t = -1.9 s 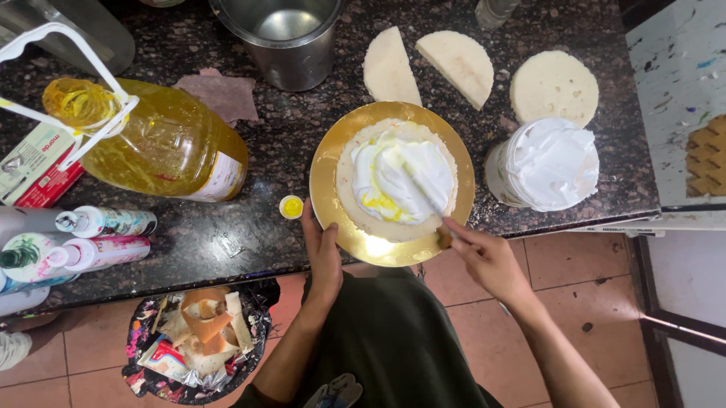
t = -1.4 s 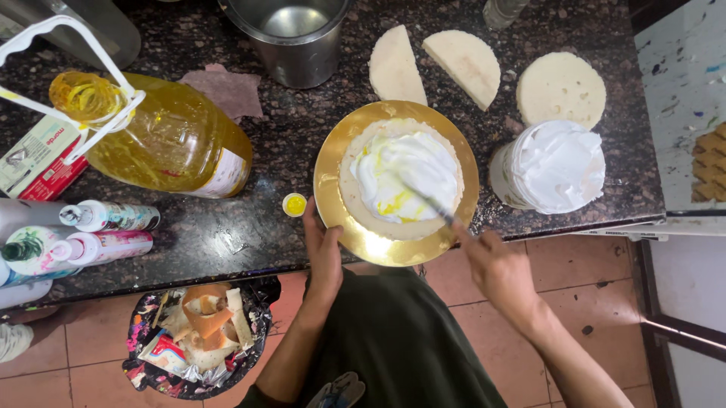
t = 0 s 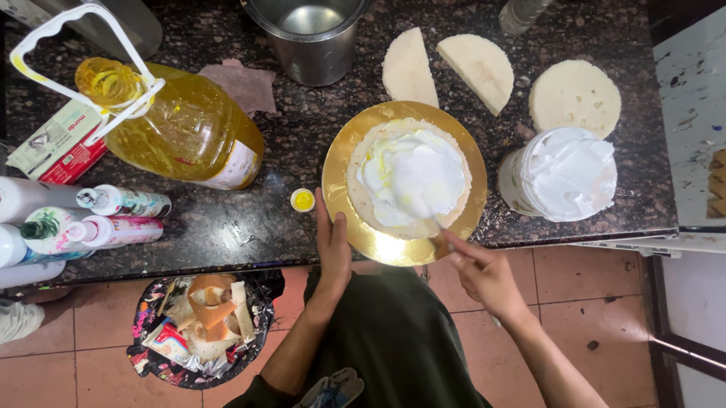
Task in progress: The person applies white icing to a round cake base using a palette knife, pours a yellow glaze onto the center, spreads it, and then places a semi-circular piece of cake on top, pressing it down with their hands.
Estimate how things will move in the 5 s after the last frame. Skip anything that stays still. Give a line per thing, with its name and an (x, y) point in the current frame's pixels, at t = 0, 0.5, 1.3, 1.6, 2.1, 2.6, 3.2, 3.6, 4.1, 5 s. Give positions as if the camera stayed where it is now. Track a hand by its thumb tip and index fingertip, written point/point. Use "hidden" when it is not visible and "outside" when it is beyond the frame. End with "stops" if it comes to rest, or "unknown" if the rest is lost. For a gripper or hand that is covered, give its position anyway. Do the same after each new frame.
palette knife with black handle: (450, 245) (466, 226) (435, 254) (440, 260) (457, 259) (465, 258) (496, 230) (473, 224) (452, 249) (452, 235)
right hand: (458, 252)/(453, 225) (474, 260)/(460, 232) (455, 269)/(444, 241) (459, 274)/(442, 249) (468, 279)/(458, 253) (473, 278)/(463, 265) (495, 262)/(488, 235) (477, 242)/(466, 217) (463, 268)/(449, 240) (463, 243)/(453, 218)

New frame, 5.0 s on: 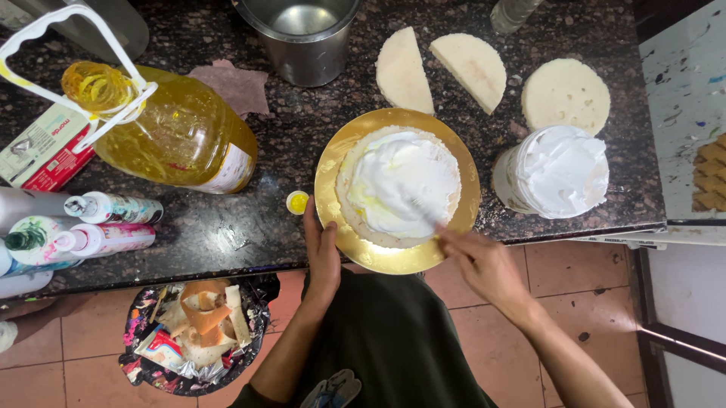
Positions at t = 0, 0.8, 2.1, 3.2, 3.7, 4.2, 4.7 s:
palette knife with black handle: (445, 233) (451, 247) (466, 232) (451, 245) (446, 257) (485, 217) (425, 256)
left hand: (331, 224)/(314, 197) (328, 224)/(316, 200) (325, 219)/(315, 196) (323, 217)/(312, 197) (331, 224)/(318, 200) (326, 217)/(317, 194) (340, 233)/(329, 208)
right hand: (455, 242)/(446, 217) (466, 260)/(449, 238) (470, 247)/(459, 223) (462, 266)/(445, 240) (462, 273)/(448, 247) (482, 244)/(474, 224) (450, 273)/(433, 248)

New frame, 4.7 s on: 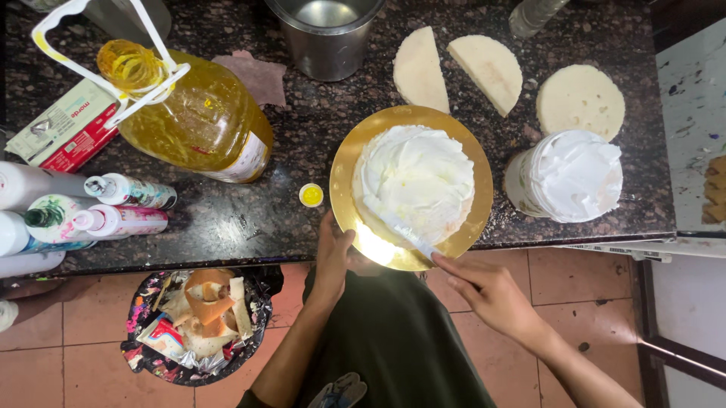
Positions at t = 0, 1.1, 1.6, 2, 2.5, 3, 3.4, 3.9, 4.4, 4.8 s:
palette knife with black handle: (436, 256) (470, 250) (473, 227) (473, 231) (453, 275) (449, 270) (450, 209) (485, 205) (443, 261) (475, 232)
left hand: (351, 233)/(340, 207) (341, 218)/(329, 195) (350, 234)/(341, 209) (341, 228)/(334, 208) (347, 234)/(341, 214) (340, 222)/(332, 201) (329, 202)/(319, 180) (329, 214)/(323, 194) (334, 228)/(333, 215) (351, 248)/(351, 231)
right hand: (461, 274)/(444, 248) (479, 274)/(465, 251) (472, 239)/(459, 219) (477, 257)/(464, 232) (469, 293)/(451, 267) (473, 285)/(460, 263) (464, 212)/(448, 194) (474, 227)/(459, 205) (460, 271)/(444, 252) (475, 261)/(463, 239)

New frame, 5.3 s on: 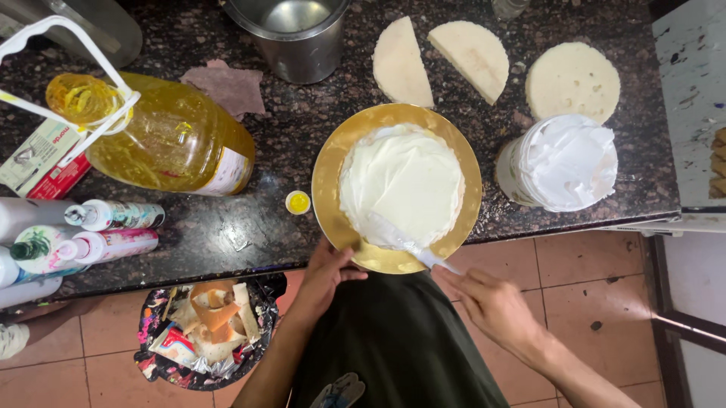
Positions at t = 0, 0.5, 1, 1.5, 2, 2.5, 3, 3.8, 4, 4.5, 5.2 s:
palette knife with black handle: (442, 266) (466, 251) (475, 237) (443, 269) (467, 246) (470, 251) (447, 277) (457, 270) (471, 259) (445, 284) (442, 265)
left hand: (350, 248)/(353, 233) (347, 247)/(348, 227) (339, 242)/(340, 228) (346, 245)/(345, 226) (354, 253)/(354, 237) (362, 263)/(364, 248) (359, 258)/(359, 243) (356, 263)/(357, 244) (340, 254)/(340, 234) (349, 253)/(349, 235) (353, 259)/(356, 244)
right hand: (467, 281)/(454, 264) (474, 272)/(468, 260) (481, 271)/(471, 248) (462, 283)/(457, 272) (477, 270)/(469, 252) (481, 285)/(469, 262) (472, 296)/(460, 274) (476, 291)/(469, 271) (483, 293)/(472, 273) (470, 309)/(462, 285) (461, 282)/(450, 264)

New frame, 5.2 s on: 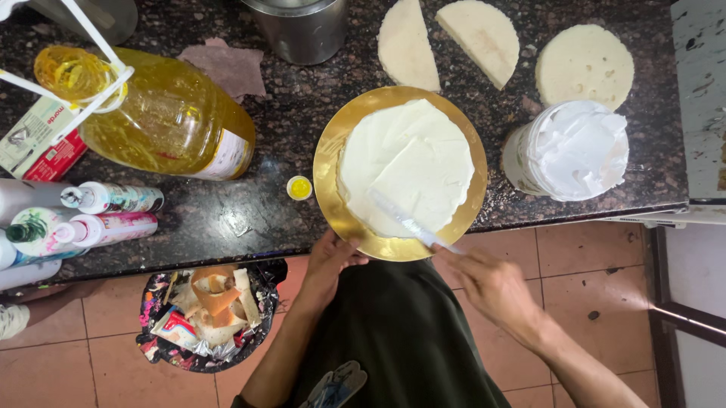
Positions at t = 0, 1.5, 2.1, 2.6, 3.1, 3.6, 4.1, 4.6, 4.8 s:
round cake on gold turntable board: (400, 173) (403, 175) (402, 169) (423, 160) (427, 158) (417, 162) stops
palette knife with black handle: (445, 247) (452, 250) (490, 214) (434, 41) (432, 76) (429, 120) (443, 152) (451, 172) (457, 179)
left hand: (354, 240)/(358, 224) (356, 244)/(362, 235) (367, 248)/(375, 240) (392, 235)/(402, 231) (366, 187)/(375, 191) (357, 196)/(366, 191) (360, 210)/(366, 198) (360, 212)/(365, 202) (365, 212)/(371, 199)
right hand: (464, 264)/(453, 247) (467, 278)/(460, 255) (491, 256)/(491, 211) (428, 74)/(407, 63) (418, 125)/(416, 127) (417, 163)/(415, 153) (447, 189)/(438, 180) (451, 201)/(427, 180) (452, 209)/(444, 192)

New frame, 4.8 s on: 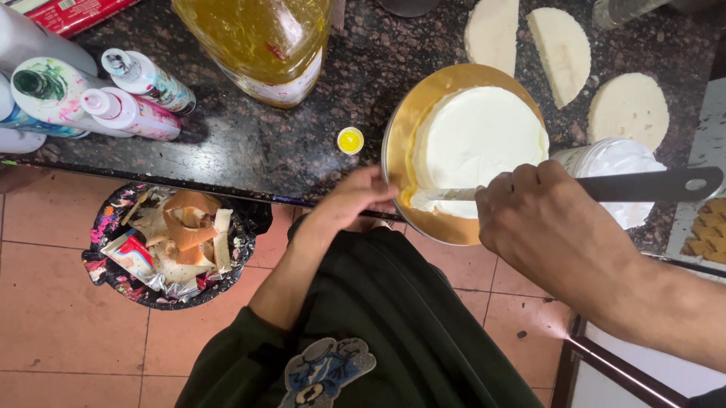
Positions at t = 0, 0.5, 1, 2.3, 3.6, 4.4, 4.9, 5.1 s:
round cake on gold turntable board: (465, 154) (465, 158) (466, 162) (462, 170) (457, 158) (488, 173) stops
palette knife with black handle: (547, 189) (576, 226) (537, 223) (526, 218) (566, 240) (610, 285) (604, 316) (668, 301)
tub of white icing: (613, 176) (613, 176) (613, 176) (613, 176) (613, 176) (674, 215) (665, 228) outside
left hand: (396, 190)/(402, 180) (385, 164)/(392, 166) (378, 182)/(387, 171) (371, 163)/(375, 164) (363, 208)/(374, 205) (564, 215)/(548, 206) (564, 229)/(548, 215) (613, 237)/(596, 224)
right hand: (531, 216)/(526, 197) (563, 252)/(551, 236) (541, 245)/(540, 217) (529, 241)/(523, 213) (561, 255)/(567, 234) (610, 311)/(613, 290) (611, 333)/(600, 334) (660, 322)/(655, 306)

